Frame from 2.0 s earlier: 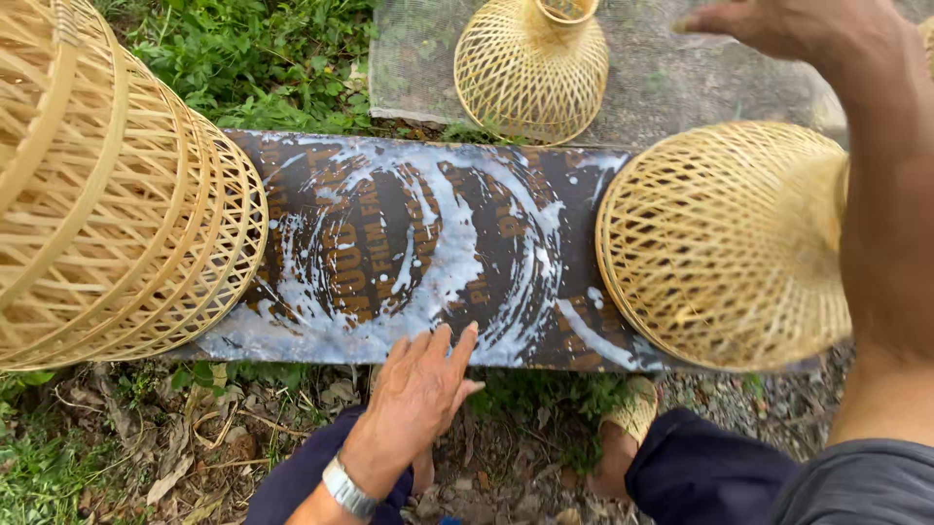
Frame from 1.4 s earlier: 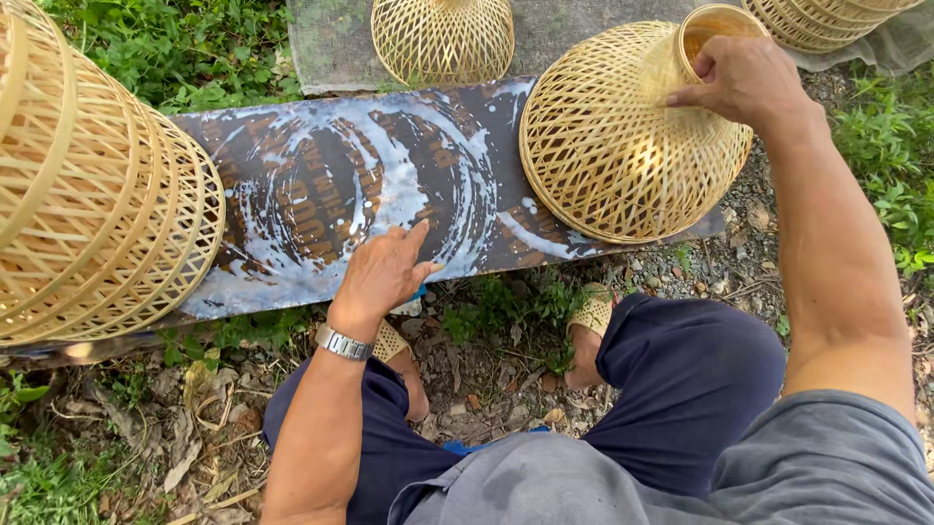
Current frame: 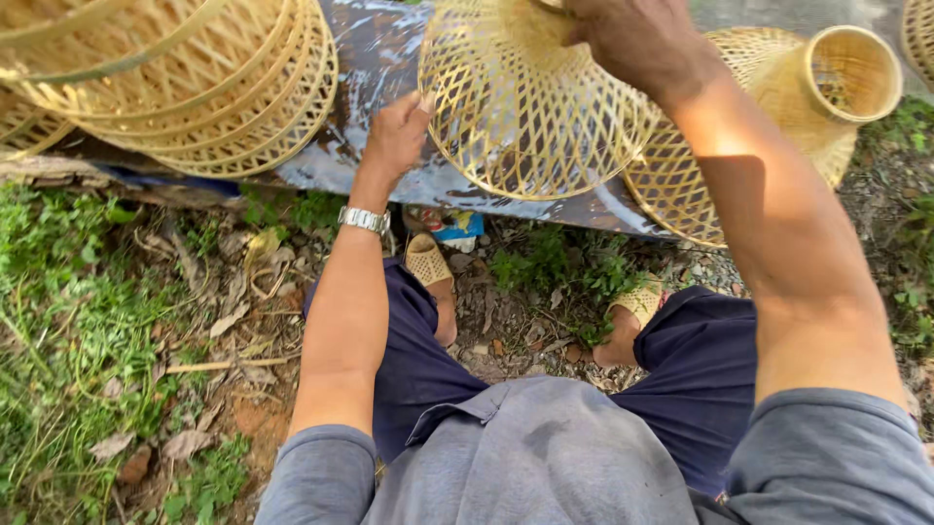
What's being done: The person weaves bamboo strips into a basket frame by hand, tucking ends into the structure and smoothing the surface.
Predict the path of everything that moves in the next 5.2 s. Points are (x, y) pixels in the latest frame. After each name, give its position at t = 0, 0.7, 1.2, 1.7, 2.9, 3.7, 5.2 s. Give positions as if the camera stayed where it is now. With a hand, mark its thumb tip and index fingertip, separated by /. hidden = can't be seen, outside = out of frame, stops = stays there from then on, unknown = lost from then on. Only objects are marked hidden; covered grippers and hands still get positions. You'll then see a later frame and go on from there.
woven bamboo funnel-shaped basket: (537, 80) (494, 99) (500, 102) (500, 97) (510, 96) stops
left hand: (425, 108)/(422, 111) (432, 131)/(395, 108) (435, 131)/(400, 111) (439, 136)/(432, 130) (461, 136)/(416, 118) (466, 138)/(417, 121) (466, 146)/(415, 124)
right hand: (553, 35)/(557, 19) (493, 163)/(494, 128) (468, 195)/(474, 155) (496, 188)/(488, 158) (548, 178)/(554, 152) (519, 185)/(518, 157) (533, 199)/(535, 170)

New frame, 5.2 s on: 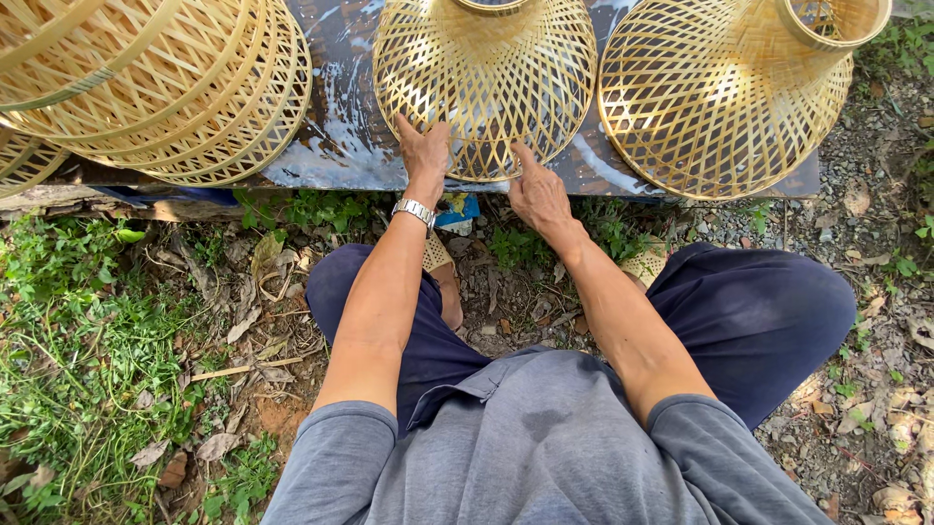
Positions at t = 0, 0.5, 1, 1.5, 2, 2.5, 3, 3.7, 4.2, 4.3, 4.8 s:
woven bamboo funnel-shaped basket: (485, 76) (481, 81) (483, 81) (481, 78) (481, 72) (458, 88) (455, 89) (471, 90) (474, 93) stops
left hand: (445, 133)/(392, 115) (445, 134)/(392, 121) (447, 133)/(393, 118) (446, 132)/(391, 120) (443, 141)/(393, 126) (379, 85)/(341, 42) (462, 51)/(441, 44) (474, 48)/(477, 22) (475, 46)/(474, 41) (473, 49)/(471, 46) (483, 48)/(472, 47)
right hand: (520, 180)/(518, 150) (524, 184)/(545, 127) (515, 173)/(512, 142) (516, 179)/(511, 151) (526, 174)/(547, 125) (529, 178)/(536, 153) (536, 189)/(541, 169) (505, 194)/(509, 161) (494, 192)/(501, 167) (489, 202)/(494, 171) (537, 193)/(551, 163)

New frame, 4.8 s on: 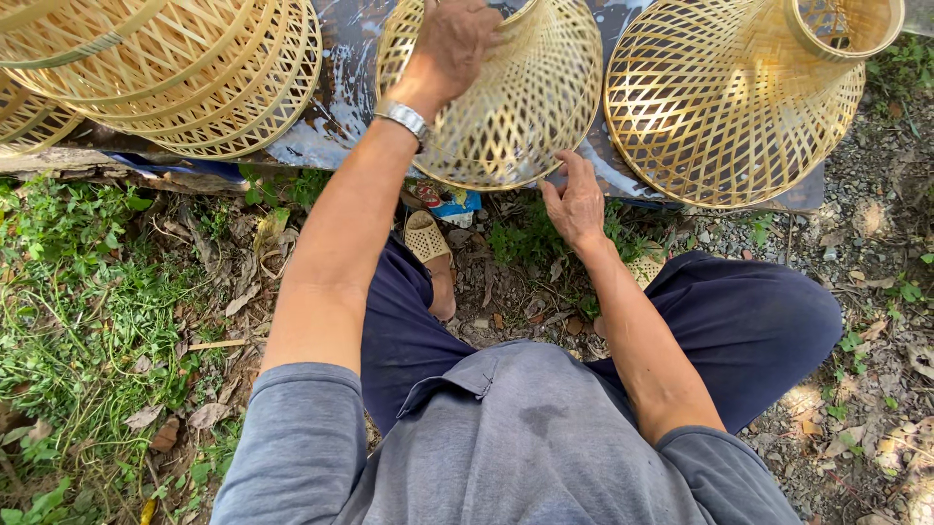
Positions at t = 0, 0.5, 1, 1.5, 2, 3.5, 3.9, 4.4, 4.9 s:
woven bamboo funnel-shaped basket: (490, 85) (484, 86) (492, 84) (489, 81) (481, 80) (475, 74) stops
left hand: (498, 35)/(488, 33) (494, 33)/(493, 18) (485, 33)/(492, 12) (487, 31)/(493, 16) (485, 34)/(484, 25) (471, 142)/(404, 124) (474, 145)/(408, 125) stops
right hand: (543, 186)/(559, 158) (535, 186)/(543, 158) (501, 177)/(509, 152) (501, 180)/(508, 158) (524, 187)/(529, 157) (513, 162)/(514, 139) (501, 140)/(505, 141) (501, 147)/(505, 149) (512, 127)/(513, 133)

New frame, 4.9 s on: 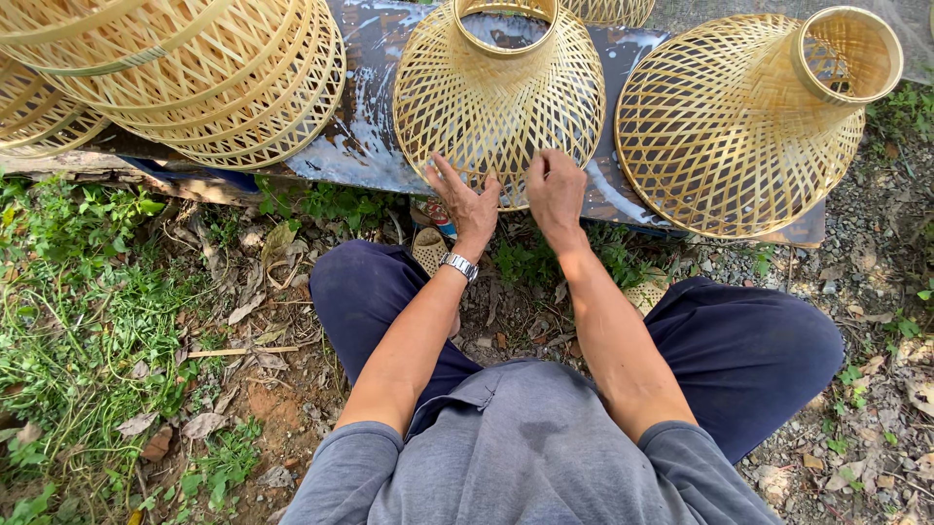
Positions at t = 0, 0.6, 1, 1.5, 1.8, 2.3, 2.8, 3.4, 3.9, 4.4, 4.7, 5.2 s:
left hand: (494, 176)/(429, 151) (494, 178)/(430, 153) (485, 170)/(421, 142) (477, 168)/(413, 138) (473, 166)/(412, 138) (440, 161)/(394, 143) (448, 162)/(403, 148) (455, 166)/(403, 151) (529, 61)/(512, 40) (498, 64)/(506, 19) (485, 48)/(479, 45) (505, 56)/(493, 46)
right hand: (535, 156)/(536, 162) (529, 131)/(531, 136) (557, 183)/(562, 170) (519, 194)/(519, 170) (508, 195)/(505, 171) (545, 189)/(553, 167) (544, 212)/(553, 193) (547, 207)/(557, 187) (559, 211)/(572, 193) (512, 210)/(514, 173) (525, 200)/(526, 171) (508, 202)/(508, 166)

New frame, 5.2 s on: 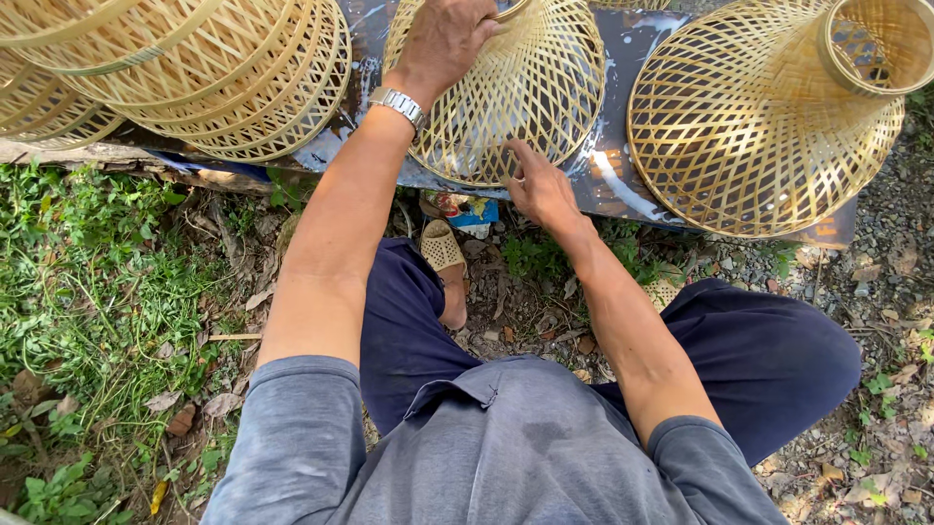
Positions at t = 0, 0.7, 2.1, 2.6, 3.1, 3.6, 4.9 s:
woven bamboo funnel-shaped basket: (496, 79) (494, 81) (495, 91) (502, 88) (498, 82) (509, 93) hidden
left hand: (501, 30)/(489, 21) (495, 20)/(484, 16) (484, 58)/(483, 40) (499, 39)/(497, 31) (495, 49)/(493, 48) (464, 50)/(488, 20) (407, 46)/(390, 10)
right hand: (509, 182)/(509, 145) (509, 172)/(511, 146) (548, 178)/(550, 147) (511, 181)/(514, 157) (510, 188)/(513, 167) (546, 177)/(550, 167) unknown

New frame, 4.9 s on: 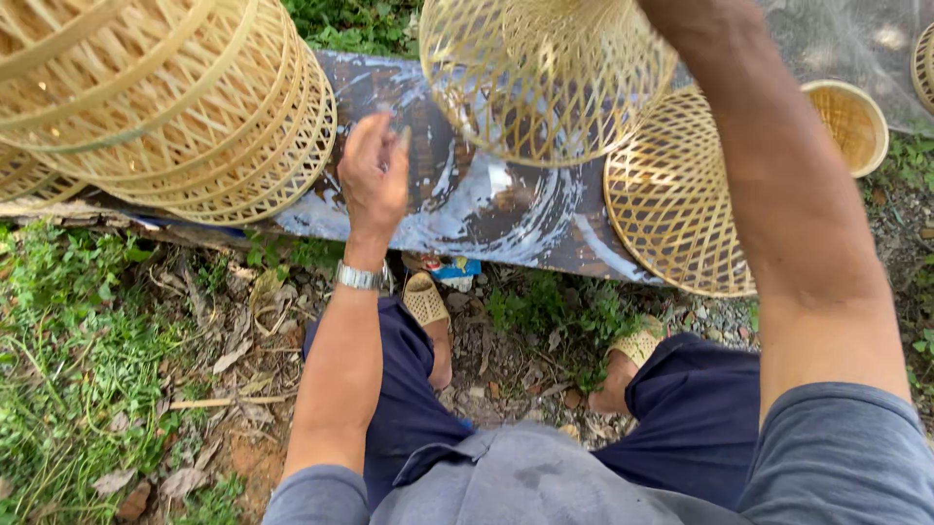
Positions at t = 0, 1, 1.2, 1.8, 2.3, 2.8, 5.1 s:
woven bamboo funnel-shaped basket: hidden (565, 30) (560, 35) (557, 12) (517, 24) (517, 24) hidden
woven bamboo funnel-shaped basket: (722, 190) (722, 190) (722, 190) (722, 190) (660, 146) (671, 143) (520, 179)
left hand: (400, 136)/(384, 104) (490, 191)/(502, 159) (492, 195)/(502, 163) (497, 192)/(507, 157) (474, 200)/(476, 161) (478, 205)/(479, 167) (507, 141)/(507, 130)

